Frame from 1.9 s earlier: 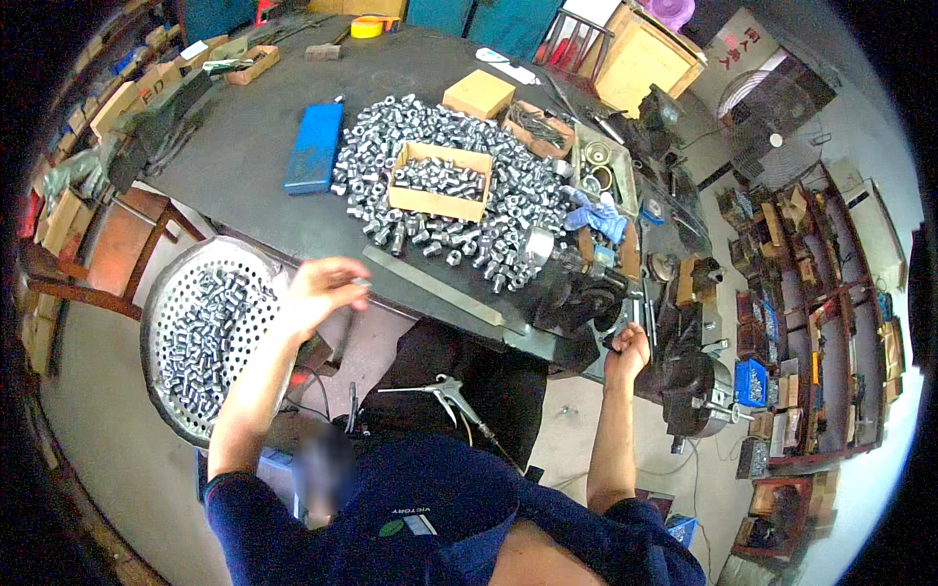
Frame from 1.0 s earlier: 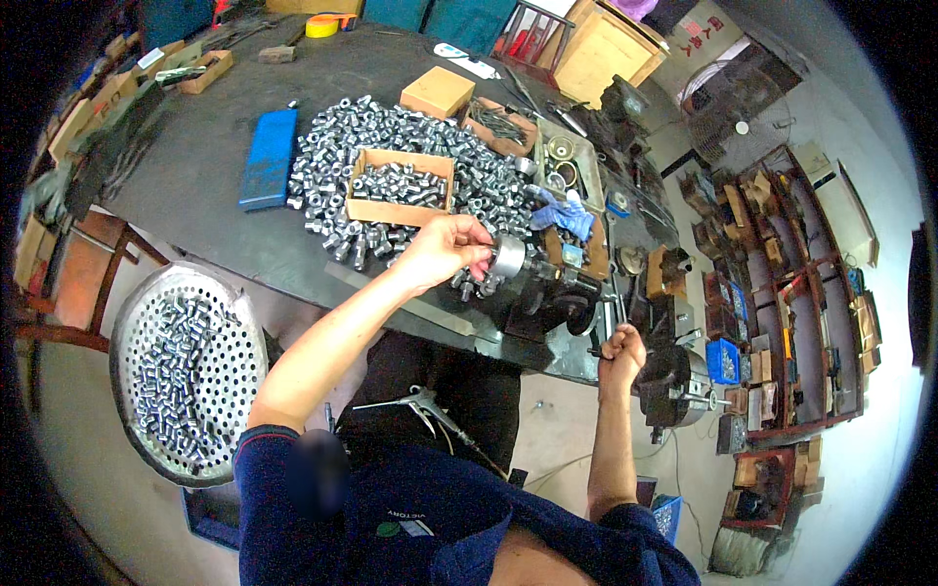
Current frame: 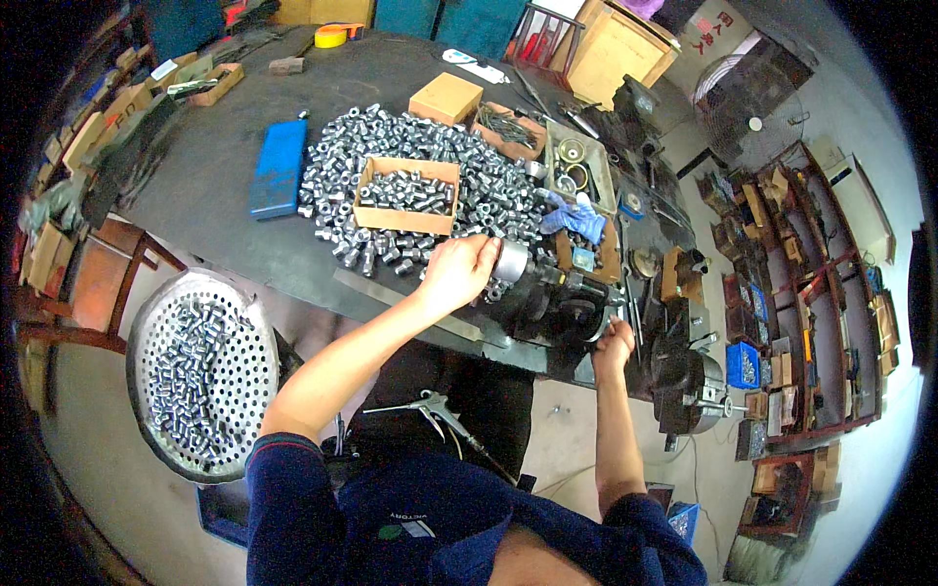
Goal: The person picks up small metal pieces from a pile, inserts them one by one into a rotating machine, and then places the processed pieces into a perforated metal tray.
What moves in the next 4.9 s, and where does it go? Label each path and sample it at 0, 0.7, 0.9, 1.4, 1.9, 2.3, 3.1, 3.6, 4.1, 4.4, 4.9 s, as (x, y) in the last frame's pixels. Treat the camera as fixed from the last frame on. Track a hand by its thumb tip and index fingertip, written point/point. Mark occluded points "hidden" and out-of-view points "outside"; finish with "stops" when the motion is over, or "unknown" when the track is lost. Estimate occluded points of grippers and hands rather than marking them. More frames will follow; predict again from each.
black hand crank: (598, 337) (608, 336) (627, 297) (600, 352) (606, 348) (602, 350) (599, 350) (638, 322) (599, 336) (600, 331) (624, 345)
small steel fitting: (492, 255) (496, 255) (442, 242) hidden hidden hidden hidden hidden hidden hidden hidden
small steel fitting: hidden hidden hidden hidden hidden (228, 330) (494, 250) stops
left hand: (500, 243)/(484, 257) (492, 241)/(481, 266) (444, 235)/(441, 253) (404, 181)/(392, 172) (218, 354)/(213, 347) (236, 329)/(234, 319) (494, 250)/(497, 252) (495, 251)/(496, 253) (495, 242)/(481, 256) (499, 242)/(483, 258) (489, 241)/(476, 262)
right hand: (619, 318)/(613, 316) (629, 317)/(621, 316) (642, 274)/(634, 272) (632, 332)/(623, 331) (631, 329)/(623, 325) (629, 332)/(621, 330) (629, 334)/(621, 332) (671, 296)/(658, 294) (617, 315)/(610, 317) (619, 311)/(612, 310) (660, 325)/(650, 323)

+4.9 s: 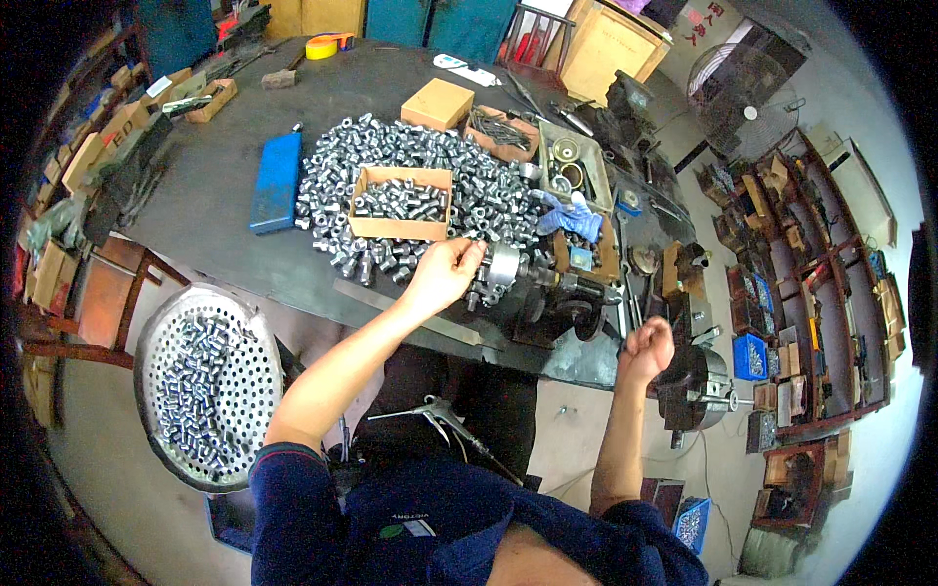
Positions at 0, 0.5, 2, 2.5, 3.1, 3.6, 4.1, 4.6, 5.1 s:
black hand crank: (624, 343) (631, 291) (599, 346) (600, 348) (638, 317) (600, 334) (619, 292) (611, 319) (611, 356)
small steel fitting: (481, 255) (422, 191) hidden hidden hidden hidden hidden hidden hidden
small steel fitting: hidden hidden (270, 328) (487, 257) (490, 259) (487, 257) (489, 257) (477, 239) hidden
left hand: (483, 245)/(472, 266) (426, 183)/(414, 189) (269, 332)/(269, 326) (486, 257)/(490, 254) (489, 255)/(488, 264) (488, 248)/(477, 266) (495, 245)/(485, 266) (482, 233)/(471, 256) (358, 230)/(351, 217)
right hand: (660, 321)/(650, 319) (659, 269)/(648, 266) (626, 325)/(618, 321) (627, 327)/(618, 326) (670, 290)/(657, 289) (617, 314)/(609, 314) (640, 270)/(631, 269) (624, 297)/(618, 298) (644, 333)/(635, 328)

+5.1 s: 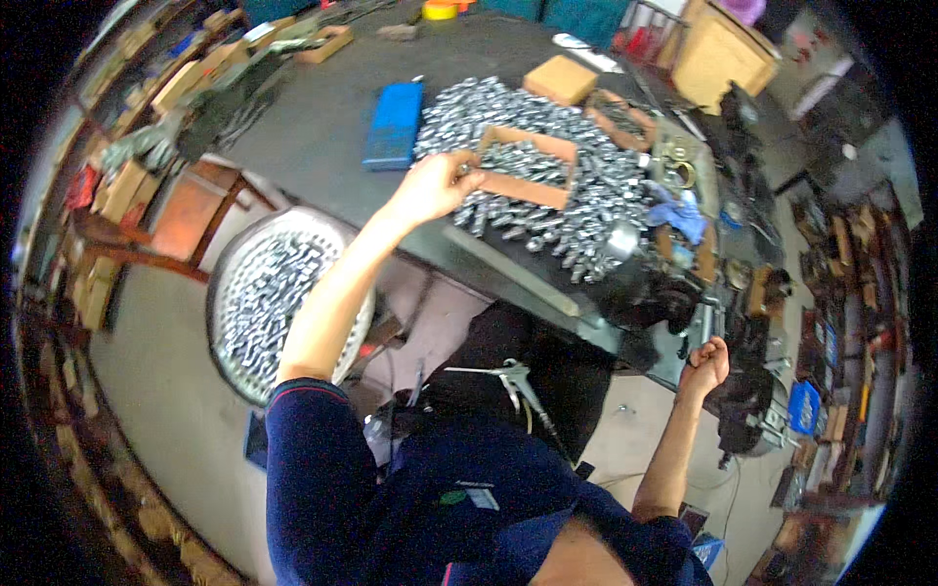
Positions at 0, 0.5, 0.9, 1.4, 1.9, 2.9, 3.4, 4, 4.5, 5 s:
black hand crank: (689, 357) (689, 336) (682, 335) (679, 341) (698, 349) (703, 346) (703, 345) (719, 298) (686, 350) (681, 335)
small steel fitting: hidden hidden (358, 259) (600, 229) stops
left hand: (479, 182)/(472, 168) (313, 292)/(305, 291) (358, 263)/(361, 262) (599, 229)/(602, 226) (600, 231)/(603, 232) (602, 230)/(606, 229) (601, 229)/(604, 227) (604, 226)/(595, 242) (610, 222)/(590, 234) (606, 218)/(585, 232)
right hand: (724, 342)/(716, 335) (709, 316)/(703, 314) (706, 323)/(700, 319) (705, 326)/(698, 321) (724, 338)/(715, 335) (736, 333)/(724, 329) (735, 332)/(725, 330) (746, 271)/(739, 266) (715, 333)/(704, 331) (705, 318)/(697, 321)

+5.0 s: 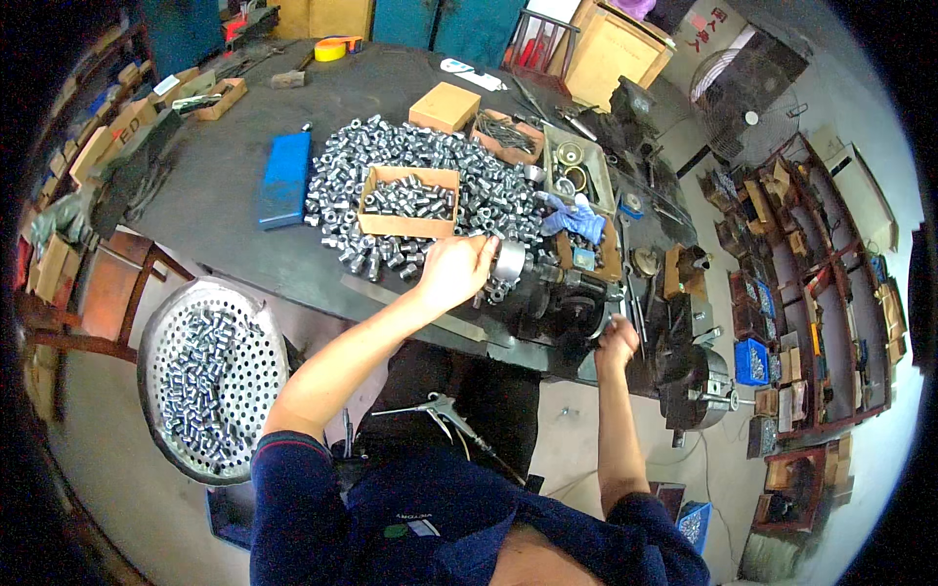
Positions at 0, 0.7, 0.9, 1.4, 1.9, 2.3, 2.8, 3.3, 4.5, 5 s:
black hand crank: (601, 335) (604, 346) (601, 347) (610, 346) (603, 349) (602, 348) (603, 348) (604, 353) (638, 314) (604, 335)
small steel fitting: (491, 253) (449, 203) hidden hidden hidden hidden hidden hidden hidden hidden
small steel fitting: hidden hidden hidden hidden hidden hidden (438, 264) (496, 256) stops
left hand: (496, 242)/(479, 259) (454, 196)/(436, 203) (404, 214)/(396, 210) (219, 361)/(219, 360) (229, 373)/(225, 366) (225, 368)/(222, 368) (432, 268)/(438, 260) (492, 255)/(497, 253) (494, 250)/(493, 258) (499, 248)/(485, 257)
right hand: (622, 314)/(615, 319) (630, 326)/(621, 326) (629, 325)/(621, 324) (633, 327)/(626, 323) (631, 330)/(622, 326) (630, 329)/(620, 327) (630, 330)/(622, 327) (629, 334)/(623, 330) (667, 290)/(658, 287) (620, 317)/(614, 316)

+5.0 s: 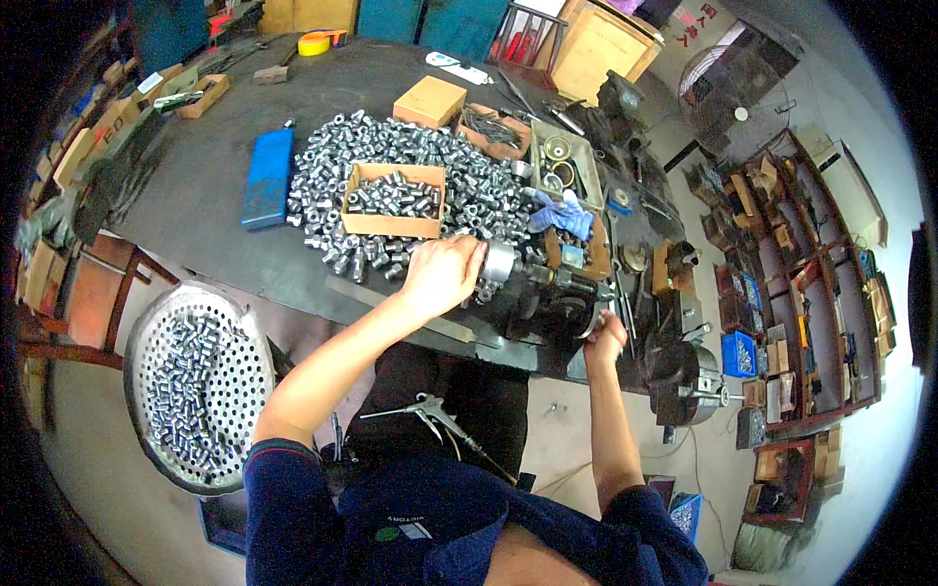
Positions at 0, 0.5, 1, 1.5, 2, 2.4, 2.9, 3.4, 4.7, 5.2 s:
black hand crank: (592, 330) (598, 300) (600, 347) (621, 294) (592, 336) (592, 337) (593, 339) (589, 343) (626, 323) (593, 321)
round silver machine chuck: (497, 265) (494, 259) (488, 265) (490, 259) (513, 249) (513, 249) (513, 249) (513, 249) (502, 263) (500, 263)
small steel fitting: (481, 256) (478, 253) (464, 249) (400, 166) hidden hidden hidden hidden hidden hidden
small steel fitting: hidden hidden hidden hidden hidden hidden (216, 355) (218, 363) (479, 257) (480, 256)
left hand: (482, 248)/(468, 257) (481, 242)/(463, 258) (466, 241)/(450, 256) (406, 173)/(396, 169) (196, 349)/(198, 344) (214, 354)/(205, 351) (219, 361)/(212, 360) (225, 367)/(224, 364) (477, 254)/(477, 261) (483, 247)/(469, 259)
right hand: (607, 311)/(601, 311) (604, 280)/(595, 281) (631, 327)/(619, 327) (651, 271)/(643, 266) (617, 315)/(609, 313) (617, 316)/(609, 313) (619, 318)/(609, 314) (615, 323)/(609, 320) (657, 294)/(645, 292) (606, 304)/(600, 302)

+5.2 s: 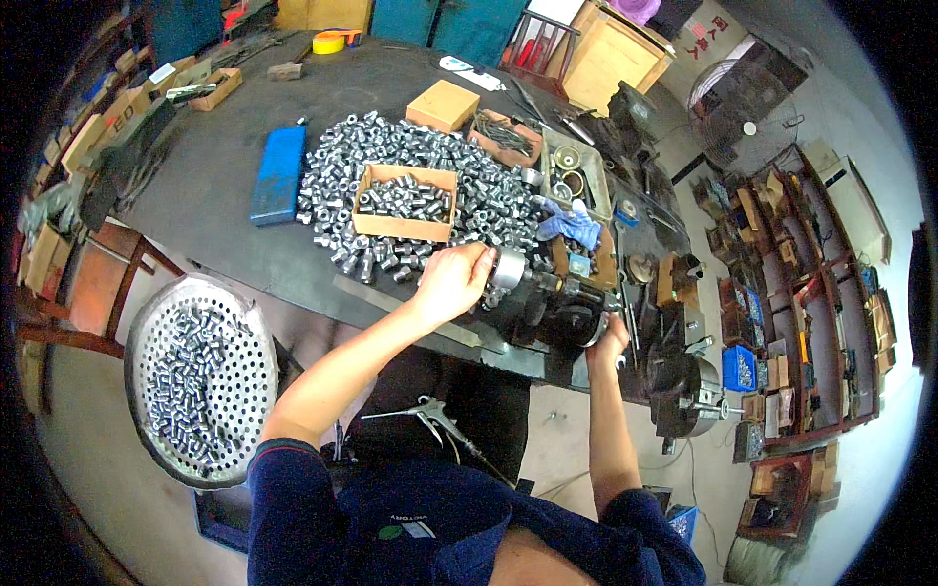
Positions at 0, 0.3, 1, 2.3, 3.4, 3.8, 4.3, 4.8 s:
black hand crank: (598, 331) (592, 348) (592, 346) (595, 348) (596, 354) (631, 330) (597, 332) (612, 306)
small steel fitting: (491, 262) (486, 263) (475, 248) hidden hidden hidden hidden hidden
left hand: (494, 253)/(480, 265) (489, 253)/(475, 268) (477, 242)/(461, 259) (222, 352)/(219, 351) (486, 261)/(492, 256) (486, 264)/(491, 260) (483, 265)/(488, 257) (497, 257)/(488, 271)
right hand: (612, 314)/(606, 313) (618, 326)/(608, 325) (617, 325)/(608, 327) (623, 331)/(615, 327) (623, 338)/(615, 334) (662, 310)/(651, 306) (609, 316)/(600, 317) (623, 284)/(613, 289)

